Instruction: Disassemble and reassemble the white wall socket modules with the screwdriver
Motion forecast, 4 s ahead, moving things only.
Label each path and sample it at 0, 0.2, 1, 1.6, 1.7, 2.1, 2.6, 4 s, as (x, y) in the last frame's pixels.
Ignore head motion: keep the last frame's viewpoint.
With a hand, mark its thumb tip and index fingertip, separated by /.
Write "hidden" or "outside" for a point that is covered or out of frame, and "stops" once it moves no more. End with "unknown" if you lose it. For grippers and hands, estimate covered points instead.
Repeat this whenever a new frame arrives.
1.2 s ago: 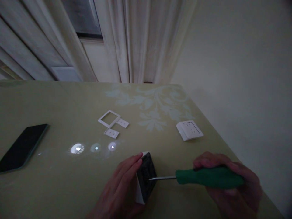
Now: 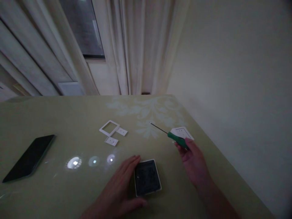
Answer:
green-handled screwdriver: (174, 137) (168, 139) (168, 138) (168, 140) (168, 140) (170, 139) stops
left hand: (137, 188)/(138, 158) (116, 136)/(115, 130) (114, 130)/(112, 125) (119, 128)/(118, 124) (121, 128)/(120, 123) (147, 159)/(148, 160) (153, 168)/(157, 173) (155, 173)/(156, 179)
right hand: (185, 138)/(184, 139) (178, 141)/(178, 140) (179, 141)/(178, 141) (182, 141)/(179, 141) (182, 141)/(179, 141) (183, 140)/(182, 140) (184, 139)/(182, 139) (183, 139)/(183, 138)

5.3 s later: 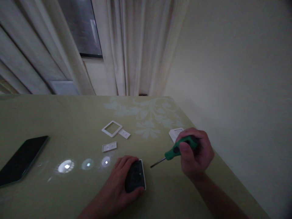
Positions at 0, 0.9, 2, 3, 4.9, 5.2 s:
green-handled screwdriver: (174, 152) (153, 153) (139, 155) (147, 151) (143, 160) (143, 163)
right hand: (179, 141)/(181, 137) (150, 147)/(152, 145) (143, 164)/(128, 150) (141, 161)/(131, 152) (140, 166)/(130, 149) (137, 175)/(130, 152)

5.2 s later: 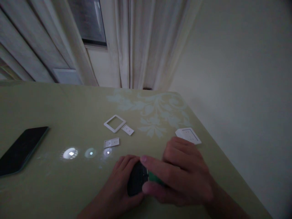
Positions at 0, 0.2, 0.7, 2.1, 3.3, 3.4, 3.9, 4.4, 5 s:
green-handled screwdriver: (154, 178) (150, 174) (150, 168) (152, 155) (154, 176) (154, 168) (157, 171) (185, 148) (158, 144)
white socket box with black module: (138, 180) (138, 180) (138, 180) (139, 179) (139, 180) (139, 179) (140, 180) (143, 183) (142, 185)
small white rectangular cover plate: (112, 142) (112, 142) (112, 142) (112, 142) (112, 142) (112, 142) (112, 142) (112, 142) (119, 146)
right hand: (146, 196)/(137, 160) (157, 187)/(136, 157) (150, 183)/(135, 155) (144, 167)/(140, 146) (158, 184)/(136, 165) (156, 183)/(141, 166) (144, 185)/(153, 161) (202, 141)/(200, 140) (169, 145)/(166, 144)

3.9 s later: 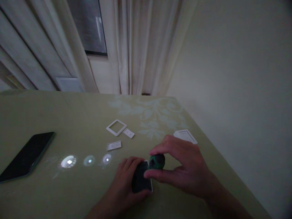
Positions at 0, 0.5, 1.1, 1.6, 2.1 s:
green-handled screwdriver: (156, 162) (180, 145) (157, 144) (155, 150) (155, 150)
small white rectangular cover plate: (114, 145) (114, 145) (121, 149) (135, 162) (139, 179)
left hand: (147, 190)/(146, 162) (149, 189)/(146, 161) (112, 158)/(120, 149) (136, 165)/(134, 164) (137, 172)/(138, 167)
right hand: (145, 173)/(153, 155) (193, 137)/(193, 138) (167, 145)/(164, 145) (164, 151)/(161, 147) (162, 152)/(159, 149)

